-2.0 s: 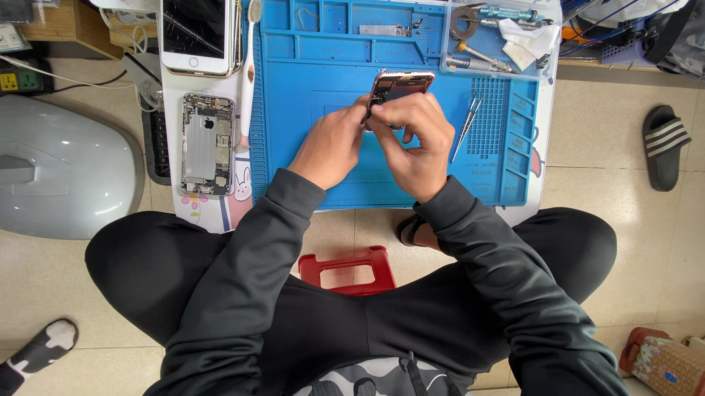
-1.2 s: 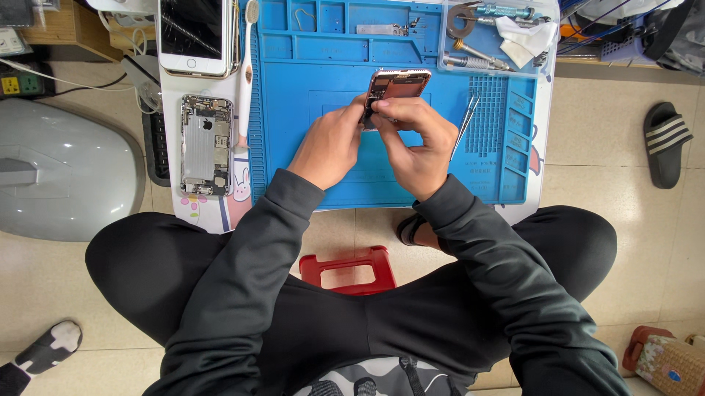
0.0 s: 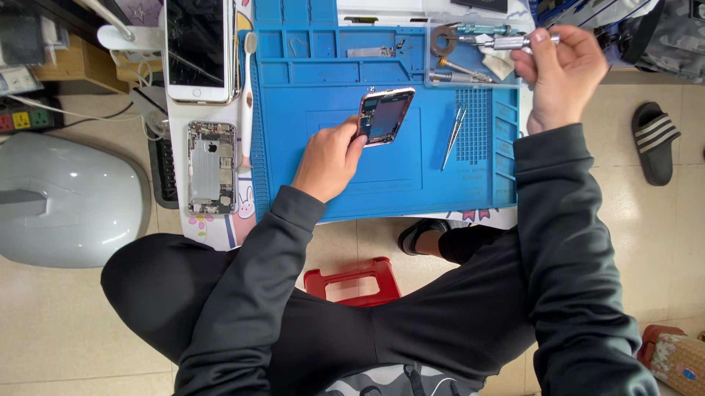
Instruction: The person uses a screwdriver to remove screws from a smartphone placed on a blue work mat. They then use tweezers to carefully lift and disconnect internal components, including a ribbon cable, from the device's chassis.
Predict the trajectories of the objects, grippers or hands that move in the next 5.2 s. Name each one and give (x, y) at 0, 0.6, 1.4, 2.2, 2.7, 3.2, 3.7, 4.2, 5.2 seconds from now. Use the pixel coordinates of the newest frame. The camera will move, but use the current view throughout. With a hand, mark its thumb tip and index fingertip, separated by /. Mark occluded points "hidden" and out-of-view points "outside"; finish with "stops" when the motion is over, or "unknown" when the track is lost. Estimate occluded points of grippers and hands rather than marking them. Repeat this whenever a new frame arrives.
metal tweezers: (454, 136) (454, 136) (454, 141) (410, 151) (395, 144) (394, 143) (397, 141) (395, 142) (388, 152)
silver precision screwdriver: (509, 42) (487, 43) (481, 38) stops
left hand: (362, 138)/(364, 132) (362, 141)/(360, 146) (364, 133)/(368, 134) (364, 133)/(368, 133) (365, 132)/(371, 130) (365, 133)/(372, 128) (365, 134)/(371, 130) (365, 134)/(371, 130) (363, 135)/(367, 135)
right hand: (534, 30)/(545, 31) (501, 49)/(519, 39) (465, 143)/(459, 136) (399, 155)/(397, 150) (381, 146)/(376, 144) (379, 144)/(377, 144) (381, 143)/(379, 144) (381, 144)/(378, 143) (379, 156)/(374, 151)

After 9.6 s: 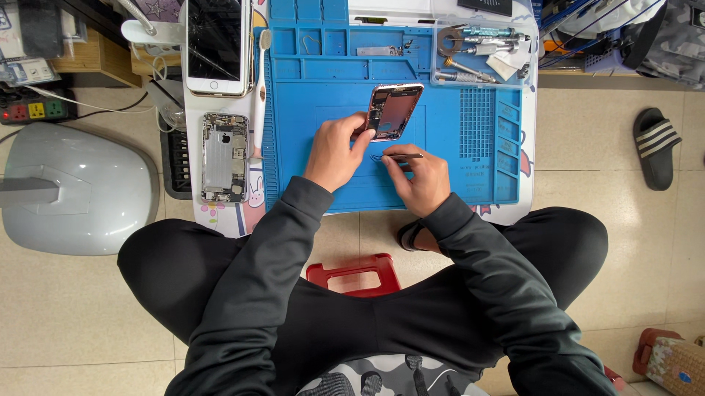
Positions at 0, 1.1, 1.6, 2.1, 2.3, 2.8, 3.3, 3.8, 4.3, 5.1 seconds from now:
opened rose-gold phone chassis: (393, 112) (374, 104) (382, 111) (386, 111) (386, 110) (388, 108) (384, 103) (370, 103) (381, 161) (382, 178)
metal tweezers: (398, 156) (470, 110) (452, 89) (445, 90) (450, 89) (449, 89) (462, 90) (439, 133) (433, 137) (424, 150)
left hand: (373, 128)/(375, 125) (367, 122)/(368, 131) (371, 126)/(375, 125) (370, 128)/(377, 122) (370, 127)/(376, 123) (370, 125)/(375, 125) (370, 123)/(376, 121) (387, 131)/(388, 132) (378, 149)/(380, 112) (379, 152)/(380, 121)
right hand: (388, 158)/(384, 153) (448, 105)/(444, 107) (439, 87)/(435, 90) (432, 85)/(426, 86) (439, 86)/(434, 85) (436, 86)/(432, 85) (447, 88)/(440, 82) (413, 122)/(413, 116) (408, 129)/(404, 124) (406, 149)/(403, 131)

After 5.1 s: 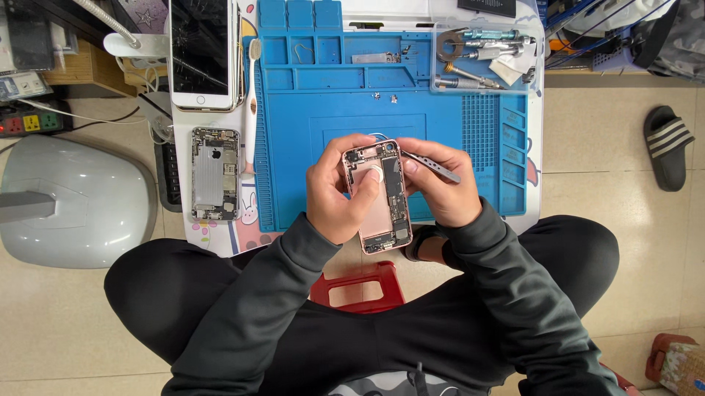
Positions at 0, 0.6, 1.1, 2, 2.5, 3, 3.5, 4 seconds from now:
opened rose-gold phone chassis: (379, 196) (376, 197) (378, 185) (386, 176) stops
metal tweezers: (424, 163) (406, 165) (412, 163) (488, 134) (472, 117) stops
silver precision screwdriver: (490, 43) (490, 43) (490, 43) (490, 43) (490, 43) (496, 45) (530, 44) (456, 127)
left hand: (375, 170)/(375, 137) (364, 167)/(371, 137) (360, 160)/(367, 130) (378, 154)/(373, 129) (386, 160)/(375, 126) (390, 168)/(382, 139) (386, 184)/(380, 146) (400, 187)/(383, 149)
right hand: (405, 163)/(401, 143) (400, 165)/(394, 144) (400, 160)/(398, 139) (460, 161)/(465, 140) (491, 61)/(495, 58) (505, 50)/(506, 42) (526, 39)/(529, 35) (454, 119)/(451, 122)

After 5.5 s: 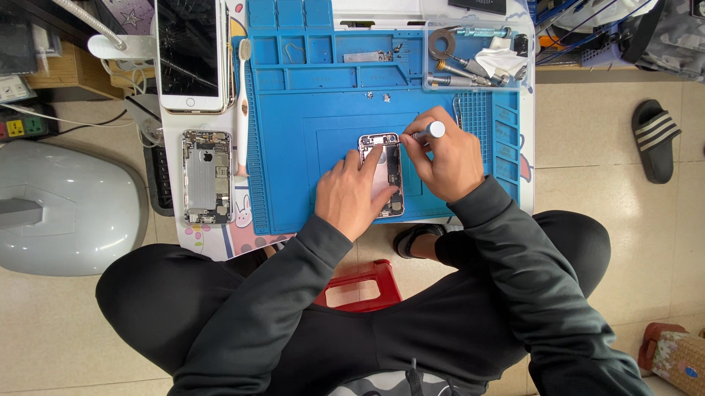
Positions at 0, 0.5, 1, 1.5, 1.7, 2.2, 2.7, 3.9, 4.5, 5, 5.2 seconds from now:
silver precision screwdriver: (422, 133) (421, 129) (419, 130) (418, 130) (416, 131) (417, 135) (417, 131) (428, 124) (441, 117) stops
left hand: (393, 190)/(379, 147) (394, 188)/(378, 148) (393, 186)/(378, 147) (394, 188)/(378, 148) (394, 187)/(378, 149) (394, 189)/(378, 149) (394, 187)/(378, 149) (393, 186)/(379, 147) (389, 157)/(386, 143) stops
right hand: (404, 135)/(409, 136) (409, 136)/(424, 105) (416, 129)/(419, 102) (413, 133)/(409, 109) (417, 135)/(405, 106) (408, 136)/(401, 117) (420, 126)/(411, 102) (415, 133)/(439, 96) (433, 118)/(473, 73) stops

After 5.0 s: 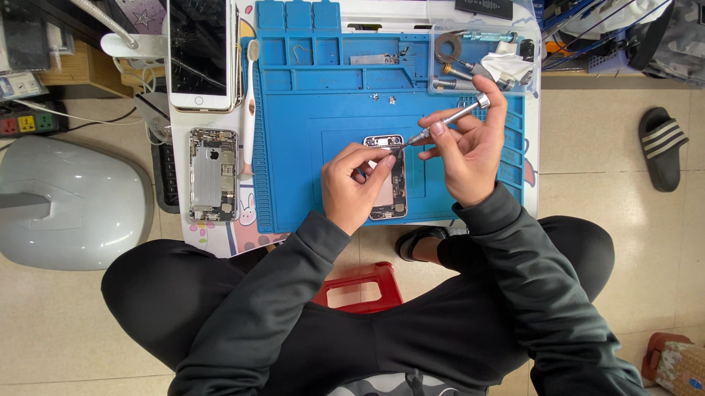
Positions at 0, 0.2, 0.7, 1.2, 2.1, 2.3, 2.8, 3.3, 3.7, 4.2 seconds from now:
metal tweezers: (462, 109) (462, 109) (462, 109) (462, 109) (462, 109) (462, 109) (457, 127) (466, 123) (477, 116) (460, 159)
silver precision screwdriver: (446, 121) (446, 121) (509, 82) (513, 47) (502, 46) (494, 49) stops
right hand: (437, 124)/(481, 80) (436, 125)/(481, 79) (515, 58)/(523, 67) (532, 28)/(531, 31) (515, 42)/(538, 35) (517, 61)/(524, 67) (462, 129)/(470, 134) (459, 124)/(456, 121) (447, 123)/(442, 124) (418, 159)/(418, 162)

